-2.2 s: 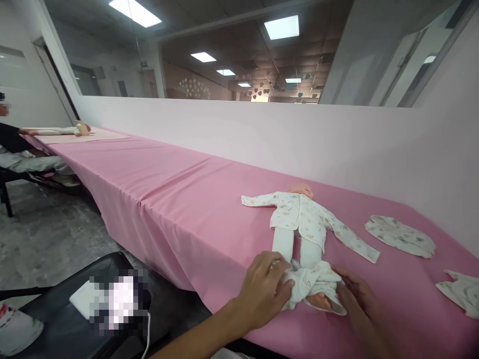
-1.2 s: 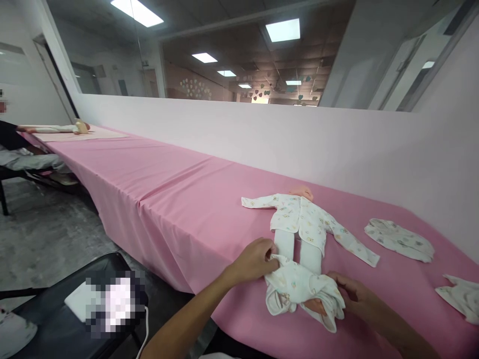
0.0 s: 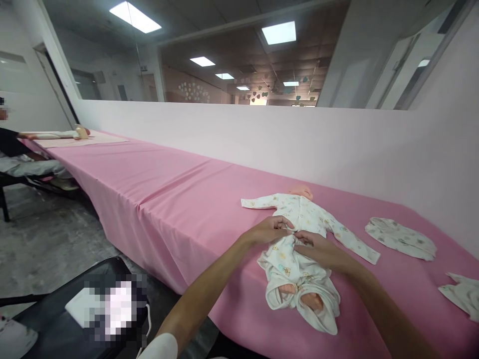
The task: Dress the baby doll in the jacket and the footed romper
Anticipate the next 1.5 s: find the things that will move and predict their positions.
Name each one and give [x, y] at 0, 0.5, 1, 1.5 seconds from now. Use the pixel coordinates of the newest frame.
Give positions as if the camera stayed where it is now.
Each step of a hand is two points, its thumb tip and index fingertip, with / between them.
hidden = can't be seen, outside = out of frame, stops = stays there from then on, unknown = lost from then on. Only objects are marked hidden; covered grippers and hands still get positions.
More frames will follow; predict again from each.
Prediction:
left hand: [294, 232]/[293, 229] [279, 235]/[283, 233] [280, 230]/[269, 228] [280, 217]/[284, 213]
right hand: [294, 244]/[293, 244] [318, 242]/[326, 254] [318, 238]/[320, 247] [319, 236]/[314, 224]

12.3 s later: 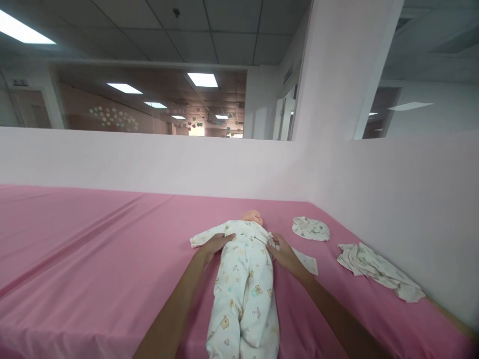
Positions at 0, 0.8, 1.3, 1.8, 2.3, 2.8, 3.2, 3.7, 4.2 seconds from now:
white printed romper pants: [244, 294] [248, 305] stops
white printed baby jacket: [247, 231] [250, 240] [252, 242] [249, 237] [249, 238] [249, 239] [248, 239] [248, 240] [254, 240]
left hand: [236, 234]/[232, 239] [221, 260]/[222, 258] [239, 267]/[235, 274] [229, 237]/[229, 241] [239, 234]/[247, 240] [239, 234]/[246, 238] [237, 234]/[242, 239] [234, 232]/[233, 241] [251, 225]/[249, 224]
right hand: [269, 243]/[270, 235] [279, 268]/[274, 267] [268, 267]/[264, 270] [275, 246]/[272, 251] [266, 241]/[260, 241] stops

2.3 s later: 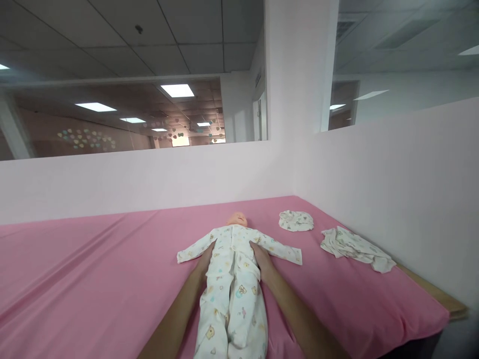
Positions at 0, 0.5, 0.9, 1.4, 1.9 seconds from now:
left hand: [221, 238]/[231, 243] [221, 238]/[230, 241] [220, 238]/[227, 242] [217, 237]/[219, 246] [236, 227]/[233, 227]

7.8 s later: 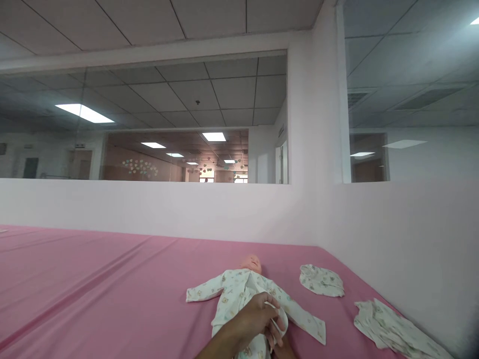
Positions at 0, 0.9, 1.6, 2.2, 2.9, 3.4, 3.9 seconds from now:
white printed baby jacket: [245, 292] [247, 296] [274, 300] [263, 288] [213, 308] stops
baby doll: [245, 303] [245, 303] [245, 303] [241, 293] [247, 283] [244, 281] [243, 283]
left hand: [277, 312]/[279, 307] [233, 269]/[233, 270] [217, 269]/[214, 269] [213, 276]/[214, 281] [198, 283]/[196, 289] [204, 282]/[200, 290] [190, 279]/[194, 279]

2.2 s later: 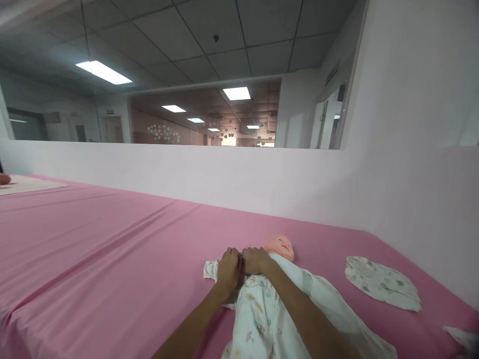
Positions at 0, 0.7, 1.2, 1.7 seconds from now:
white printed baby jacket: [299, 281] [235, 288] stops
baby doll: [269, 279] [278, 271] [274, 269] [274, 274]
left hand: [236, 255]/[237, 259] [219, 259]/[216, 265] [226, 262]/[221, 268] [209, 255]/[214, 255]
right hand: [245, 269]/[243, 260] [258, 258]/[255, 253] [250, 263]/[249, 254] [307, 277]/[305, 271]

